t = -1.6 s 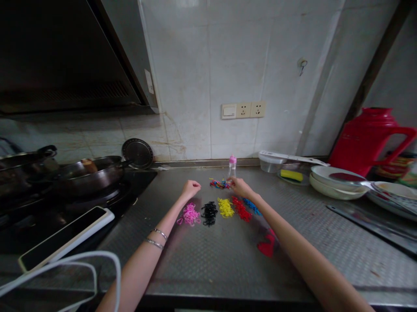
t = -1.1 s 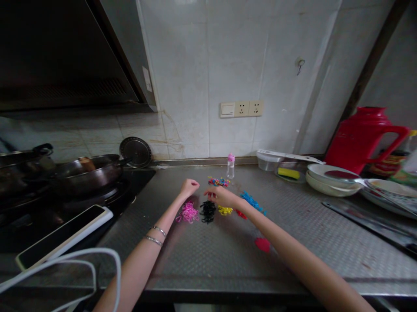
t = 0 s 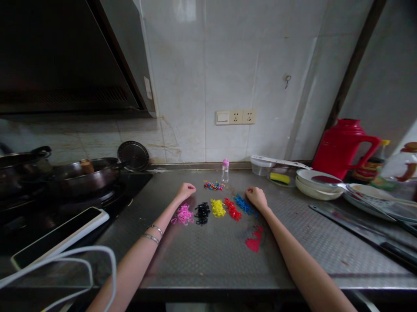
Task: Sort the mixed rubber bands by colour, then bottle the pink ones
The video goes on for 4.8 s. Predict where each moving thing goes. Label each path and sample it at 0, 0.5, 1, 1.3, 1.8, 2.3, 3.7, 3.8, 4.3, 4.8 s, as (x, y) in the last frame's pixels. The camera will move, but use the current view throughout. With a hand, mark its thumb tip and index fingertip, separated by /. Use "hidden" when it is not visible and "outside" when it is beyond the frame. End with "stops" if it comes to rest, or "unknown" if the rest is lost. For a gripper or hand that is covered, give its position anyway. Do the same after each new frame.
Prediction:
left hand: (195, 190)/(197, 190) (206, 184)/(208, 184) (207, 185)/(207, 186) (206, 184)/(206, 184) (205, 188)/(205, 190) (204, 187)/(204, 189) (221, 189)/(221, 191) (212, 185)/(212, 187) (190, 183)/(191, 187) (193, 186)/(193, 190)
right hand: (247, 191)/(246, 193) (247, 192)/(246, 193) (247, 192)/(246, 193) (247, 192)/(246, 193) (247, 192)/(246, 193) (246, 192)/(246, 193) (246, 192)/(245, 193) (246, 192)/(245, 193) (246, 193)/(245, 193) (241, 189)/(239, 187)

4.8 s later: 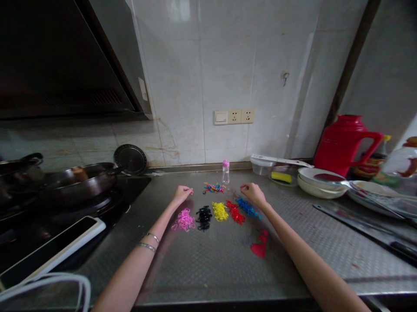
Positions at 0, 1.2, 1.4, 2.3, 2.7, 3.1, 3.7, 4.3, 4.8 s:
pink rubber band: hidden (223, 190) (227, 191) (217, 193) (218, 201) (221, 203) (221, 205) (221, 204) (219, 195)
left hand: (193, 189)/(193, 193) (195, 191)/(195, 196) (195, 191)/(195, 196) (218, 196)/(218, 193) (219, 202)/(220, 203) (221, 205)/(223, 205) (222, 205)/(222, 206) (222, 204)/(222, 206) (219, 194)/(220, 196)
right hand: (243, 191)/(241, 189) (229, 192)/(225, 188) (230, 193)/(226, 188) (218, 194)/(215, 187) (231, 195)/(226, 190) (235, 198)/(229, 194) stops

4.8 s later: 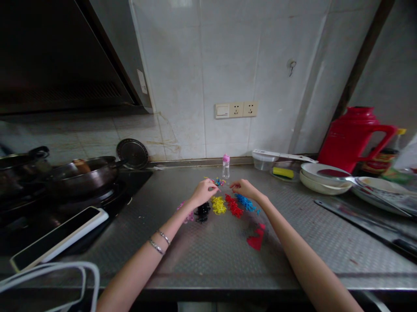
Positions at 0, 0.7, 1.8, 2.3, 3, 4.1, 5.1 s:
pink rubber band: (218, 189) (182, 194) hidden hidden hidden hidden hidden
black rubber band: hidden hidden (204, 185) (201, 185) (199, 195) hidden hidden
left hand: (217, 188)/(218, 189) (184, 192)/(182, 196) (204, 187)/(204, 186) (200, 186)/(202, 187) (199, 195)/(200, 197) (195, 188)/(196, 188) (195, 192)/(196, 192)
right hand: (236, 190)/(230, 189) (238, 188)/(234, 187) (237, 188)/(234, 186) (237, 188)/(234, 188) (238, 188)/(235, 187) (223, 183)/(222, 184) (228, 182)/(226, 183)

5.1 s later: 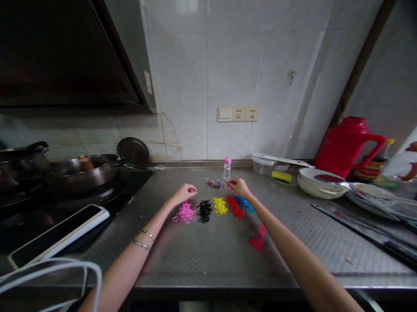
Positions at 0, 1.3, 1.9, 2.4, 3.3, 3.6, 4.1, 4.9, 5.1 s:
pink rubber band: hidden (230, 189) (230, 189) (225, 185) (186, 202) hidden hidden hidden hidden
black rubber band: hidden hidden hidden hidden hidden hidden (223, 184) (224, 182) (211, 184)
left hand: (197, 193)/(198, 193) (220, 190)/(221, 192) (232, 189)/(228, 190) (226, 185)/(224, 187) (186, 202)/(185, 203) (187, 197)/(187, 197) (189, 192)/(188, 193) stops
right hand: (229, 184)/(227, 185) (247, 188)/(245, 190) (248, 188)/(247, 191) (250, 189)/(249, 193) (249, 190)/(248, 193) (245, 189)/(243, 190) (224, 186)/(224, 186) (224, 183)/(224, 183) (214, 186)/(213, 186)

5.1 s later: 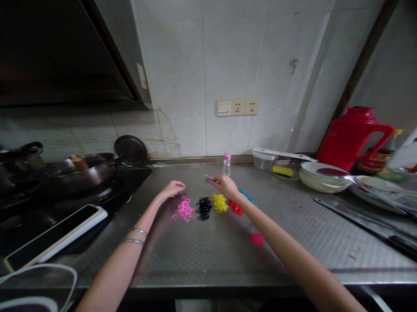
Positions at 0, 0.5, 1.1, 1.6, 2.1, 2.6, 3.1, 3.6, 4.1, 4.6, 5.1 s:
black rubber band: (210, 181) (198, 198) hidden hidden hidden hidden hidden hidden hidden hidden hidden
yellow rubber band: hidden hidden hidden hidden hidden (207, 180) (207, 178) (222, 188) hidden hidden hidden
left hand: (186, 189)/(186, 189) (184, 187)/(185, 186) (183, 185)/(184, 180) (194, 186)/(195, 186) (206, 183)/(207, 183) (206, 181)/(207, 182) (207, 179)/(208, 180) (221, 188)/(223, 190) (219, 186)/(220, 187) (194, 181)/(194, 183) (194, 182)/(195, 183)
right hand: (213, 183)/(213, 183) (199, 198)/(198, 196) (245, 186)/(244, 188) (248, 187)/(246, 189) (248, 187)/(246, 189) (247, 187)/(246, 189) (247, 187)/(246, 189) (247, 187)/(245, 189) (247, 188)/(245, 190) (247, 188)/(245, 190) (236, 185)/(232, 183)

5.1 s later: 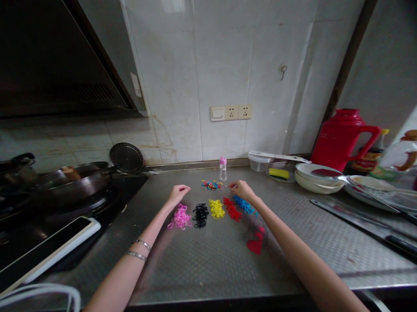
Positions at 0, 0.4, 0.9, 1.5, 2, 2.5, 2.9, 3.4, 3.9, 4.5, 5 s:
left hand: (190, 189)/(191, 190) (189, 188)/(191, 190) (189, 185)/(190, 190) (189, 185)/(190, 191) (189, 188)/(190, 192) (193, 191)/(194, 191) (206, 187)/(208, 184) (209, 185)/(211, 185) (207, 180)/(208, 180) stops
right hand: (233, 190)/(229, 188) (220, 186)/(219, 182) (220, 185)/(218, 182) (231, 192)/(224, 186) (241, 187)/(238, 180) (249, 190)/(244, 185) (249, 190)/(245, 187) (249, 191)/(245, 188) (249, 191)/(244, 188) (248, 189)/(244, 187) (219, 183)/(217, 179)

